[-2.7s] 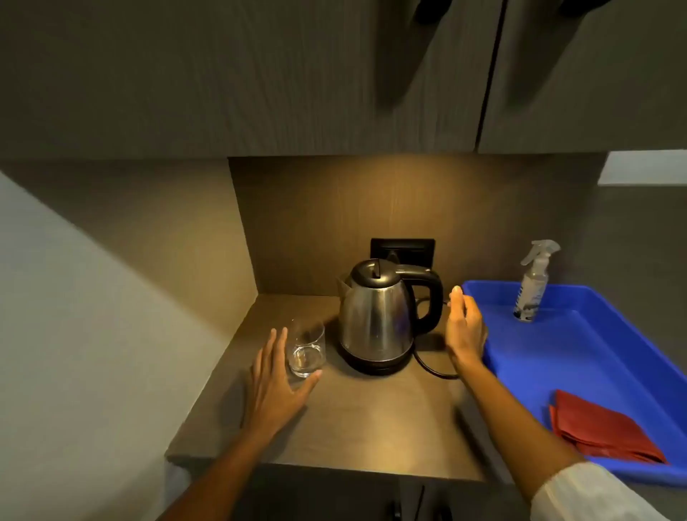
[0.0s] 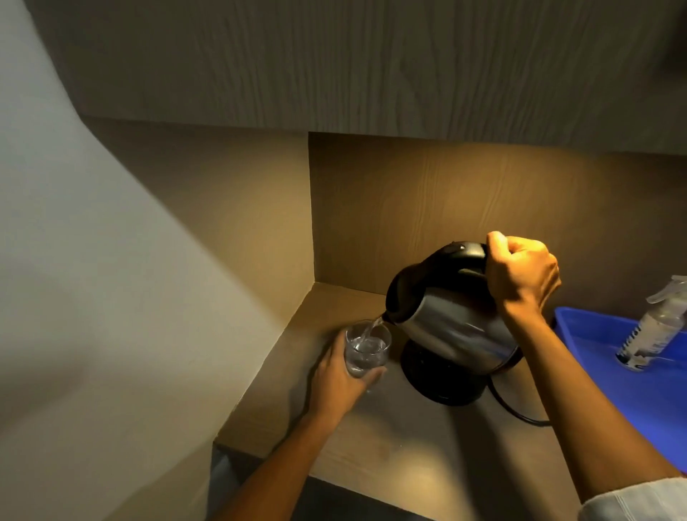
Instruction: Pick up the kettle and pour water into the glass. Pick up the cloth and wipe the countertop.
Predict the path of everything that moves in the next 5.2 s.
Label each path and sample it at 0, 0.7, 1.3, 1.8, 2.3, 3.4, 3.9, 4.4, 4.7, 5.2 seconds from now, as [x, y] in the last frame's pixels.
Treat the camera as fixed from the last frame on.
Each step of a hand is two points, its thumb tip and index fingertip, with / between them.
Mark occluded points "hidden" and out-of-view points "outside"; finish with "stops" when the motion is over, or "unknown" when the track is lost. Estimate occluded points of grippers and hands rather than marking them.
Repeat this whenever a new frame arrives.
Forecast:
stainless steel electric kettle: [456, 312] [453, 334] stops
clear drinking glass: [366, 349] [366, 350] [371, 355] [371, 355] [371, 355] [335, 316] [299, 319] [348, 341] [358, 350] [360, 358]
folded red cloth: outside outside outside outside [572, 441] [368, 387] [328, 368] [402, 429] [427, 442] [462, 440]
left hand: [386, 369]/[346, 325] [387, 371]/[346, 325] [541, 420]/[548, 413] outside [572, 431]/[546, 386] [357, 337]/[318, 300] [320, 337]/[280, 297] [371, 366]/[332, 323] [379, 377]/[340, 333] [439, 404]/[413, 363]
right hand: [499, 234]/[500, 268] [549, 317]/[544, 323] [652, 403]/[644, 403] outside [584, 420]/[606, 389] [347, 388]/[361, 361] [307, 372]/[309, 348] [384, 436]/[386, 407] [426, 420]/[443, 392] [471, 429]/[494, 409]

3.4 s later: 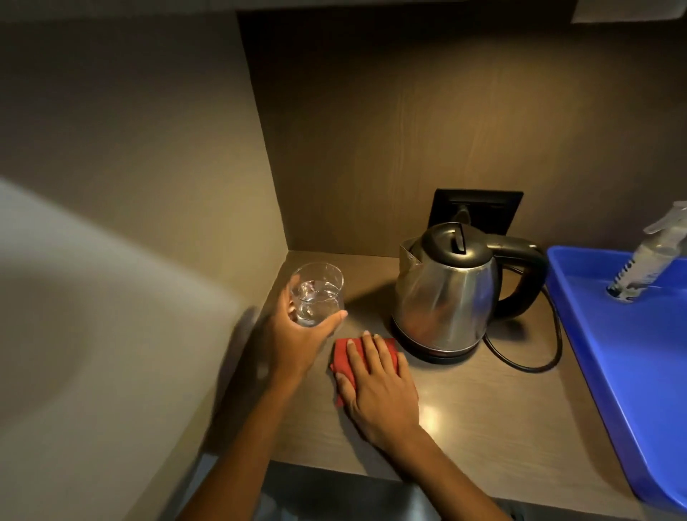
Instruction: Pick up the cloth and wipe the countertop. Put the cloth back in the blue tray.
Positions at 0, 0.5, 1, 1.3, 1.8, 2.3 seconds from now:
clear drinking glass: [317, 294] [275, 305] [335, 320] [347, 327] [350, 335] [350, 335]
folded red cloth: [363, 363] [314, 351] [411, 409] [442, 426] [502, 435] outside
left hand: [344, 315]/[295, 278] [303, 322]/[249, 283] [364, 343]/[314, 302] [374, 353]/[325, 311] [445, 382]/[411, 339] outside
right hand: [341, 371]/[352, 337] [294, 359]/[293, 330] [386, 417]/[384, 383] [431, 397]/[443, 359] [479, 399]/[501, 375] outside

